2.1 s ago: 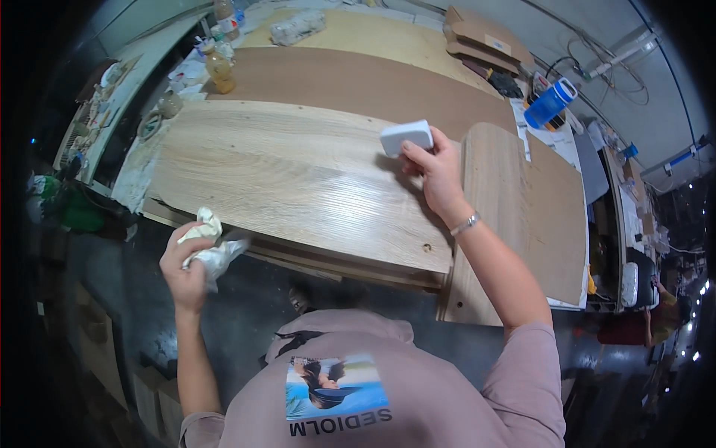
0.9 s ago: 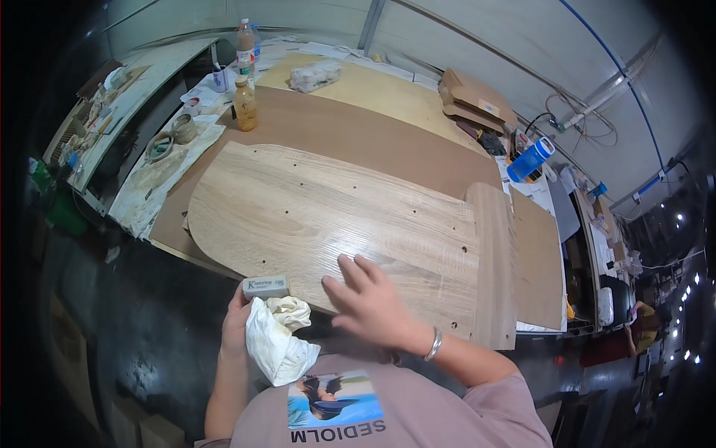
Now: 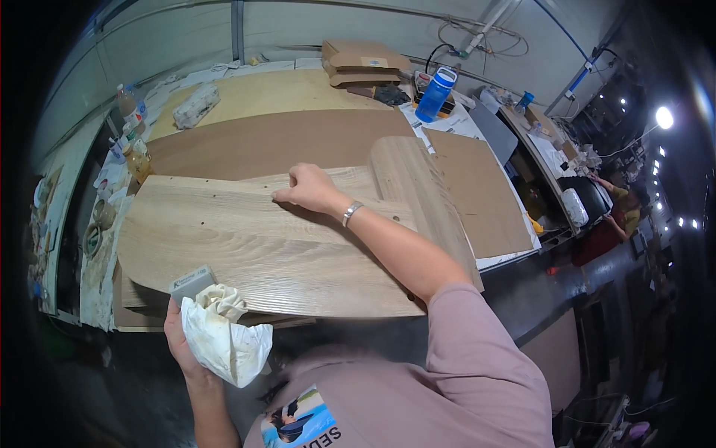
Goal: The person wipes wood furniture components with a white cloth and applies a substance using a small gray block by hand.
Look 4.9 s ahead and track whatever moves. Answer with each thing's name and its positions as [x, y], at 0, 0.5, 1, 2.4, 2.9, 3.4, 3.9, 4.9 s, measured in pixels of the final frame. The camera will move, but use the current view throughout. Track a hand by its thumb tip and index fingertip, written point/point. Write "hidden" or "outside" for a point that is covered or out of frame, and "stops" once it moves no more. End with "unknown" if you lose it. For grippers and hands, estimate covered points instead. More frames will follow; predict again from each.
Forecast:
white cloth: [225, 334] [316, 272] [301, 285] [281, 320] [311, 324] [314, 283] [171, 307] [132, 284]
small gray block: [192, 283] [313, 210] [301, 215] [271, 252] [335, 268] [398, 212] [335, 221] [116, 279]
wooden panel with a rounded corner and drilled holes: [280, 241] [358, 208] [428, 223] [418, 224] [292, 152] stops
left hand: [180, 301]/[195, 278] [296, 225]/[303, 207] [288, 229]/[301, 210] [255, 269]/[261, 248] [318, 285]/[318, 251] [311, 270]/[316, 239] [138, 303]/[136, 289] [112, 287]/[105, 271]
right hand: [278, 197]/[298, 193] [413, 179]/[405, 181] [471, 203]/[472, 209] [432, 180]/[433, 173] [357, 272]/[355, 249] [408, 217]/[404, 195] [341, 217]/[335, 207] [119, 284]/[115, 271]

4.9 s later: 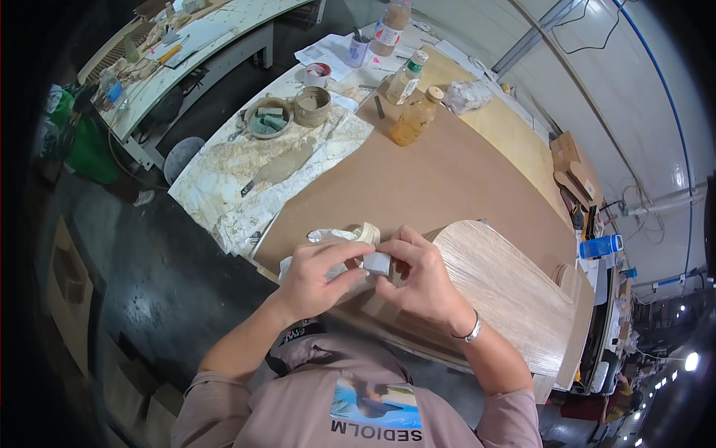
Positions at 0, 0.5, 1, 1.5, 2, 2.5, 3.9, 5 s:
small gray block: [377, 264] [395, 217] [413, 225] [416, 226] [418, 227] [416, 223] stops
putty-coated metal blade: [253, 184] [254, 182] [255, 171] [243, 176] [238, 141] [304, 89] [310, 96] [283, 116]
left hand: [361, 270]/[370, 246] [258, 192]/[258, 188] [245, 192]/[242, 186] [239, 183]/[242, 183] [232, 150]/[237, 143] [301, 90]/[304, 87] [307, 96]/[307, 96] [276, 116]/[275, 118]
right hand: [382, 277]/[379, 251] [395, 229]/[397, 208] [414, 235]/[420, 217] stops

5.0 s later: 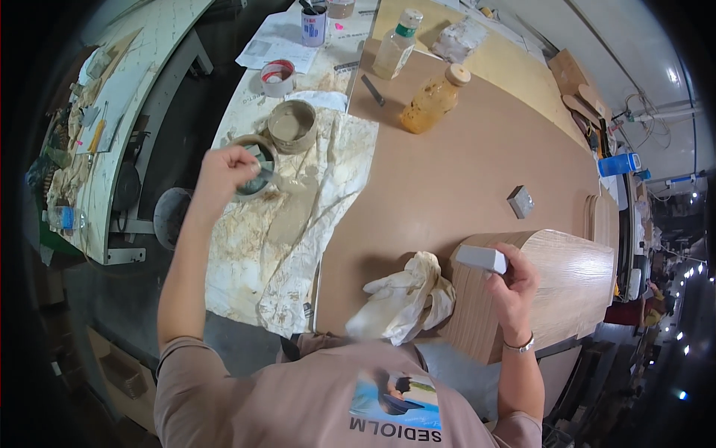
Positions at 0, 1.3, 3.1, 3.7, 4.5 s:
small gray block: [481, 260] [298, 279] [279, 218] [281, 210] [265, 203]
putty-coated metal blade: [268, 175] [276, 227] hidden hidden hidden
left hand: [257, 168]/[256, 170] [266, 232]/[269, 228] [276, 233]/[269, 210] [281, 223]/[273, 202] [267, 219]/[258, 199]
right hand: [490, 276]/[490, 252] [320, 285]/[304, 269] [354, 308]/[348, 290] [398, 363]/[392, 346] [399, 367]/[390, 347]

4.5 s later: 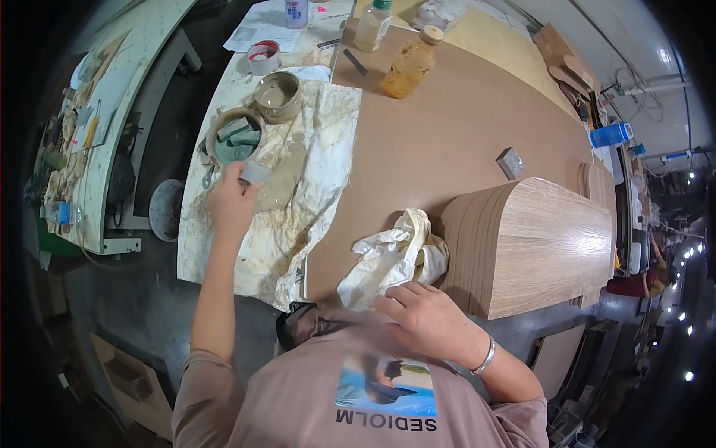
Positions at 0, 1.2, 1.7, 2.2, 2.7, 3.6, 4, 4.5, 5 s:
white cloth: [394, 259] [394, 259] [394, 259] [394, 259] [394, 259] [395, 252] [372, 306] [377, 310] [373, 313]
small gray block: [254, 172] [266, 160] [256, 157] [258, 155] [382, 224] [534, 255] [501, 299] [501, 249] [494, 226]
left hand: [256, 188]/[247, 169] [263, 170]/[255, 146] [259, 170]/[249, 149] [261, 162]/[258, 155] [373, 229]/[371, 216] [387, 269]/[380, 249] [372, 315]/[357, 299] [376, 319]/[360, 301] [372, 323]/[358, 305]
right hand: [394, 328]/[382, 305] [491, 221]/[490, 209] [486, 220]/[488, 214] [480, 220]/[483, 215] [469, 236]/[465, 212] [539, 266]/[534, 239] [499, 310]/[503, 288] [497, 262]/[505, 246] [491, 242]/[495, 220]

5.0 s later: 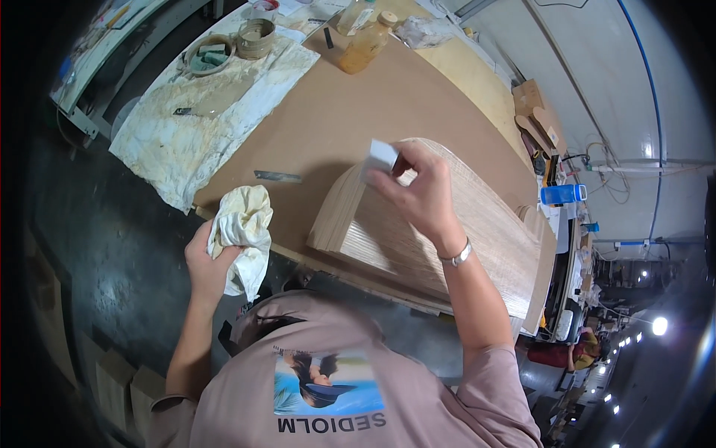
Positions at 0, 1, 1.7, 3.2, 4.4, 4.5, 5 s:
white cloth: [243, 235] [373, 175] [411, 123] [239, 244] [376, 199] stops
small gray block: [380, 160] [475, 155] [475, 154] [479, 158] [458, 140] stops
left hand: [238, 245]/[232, 219] [378, 166]/[385, 138] [403, 122]/[430, 121] [236, 243]/[246, 221] [381, 226]/[408, 213] [382, 230]/[409, 218] [375, 230]/[404, 217]
right hand: [374, 176]/[383, 155] [489, 152]/[483, 155] [486, 150]/[480, 160] [470, 153]/[476, 160] [452, 145]/[454, 131] [448, 141]/[451, 130] [449, 149]/[455, 136]

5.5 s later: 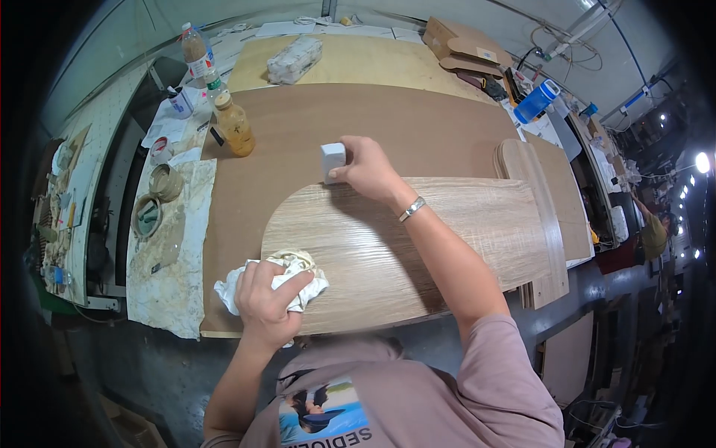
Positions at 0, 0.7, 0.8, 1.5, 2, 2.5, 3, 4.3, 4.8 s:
white cloth: [280, 280] [279, 281] [279, 281] [279, 282] [279, 282] [265, 172] [290, 205] [290, 199] [282, 203]
small gray block: [332, 162] [346, 156] [324, 165] [365, 156] [447, 168] [452, 178] [453, 180] [462, 181] [462, 182]
left hand: [296, 297]/[309, 275] [296, 295]/[308, 275] [297, 294]/[307, 276] [297, 295]/[309, 275] [293, 291]/[303, 273] [311, 171]/[314, 157] [320, 186]/[310, 177] [322, 187]/[320, 186] [322, 189]/[317, 187]
right hand: [332, 173]/[335, 157] [335, 169]/[345, 158] [326, 175]/[335, 163] [354, 164]/[371, 157] [438, 168]/[449, 169] [448, 173]/[452, 178] [449, 176]/[453, 179] [460, 176]/[464, 174] [459, 176]/[464, 174]

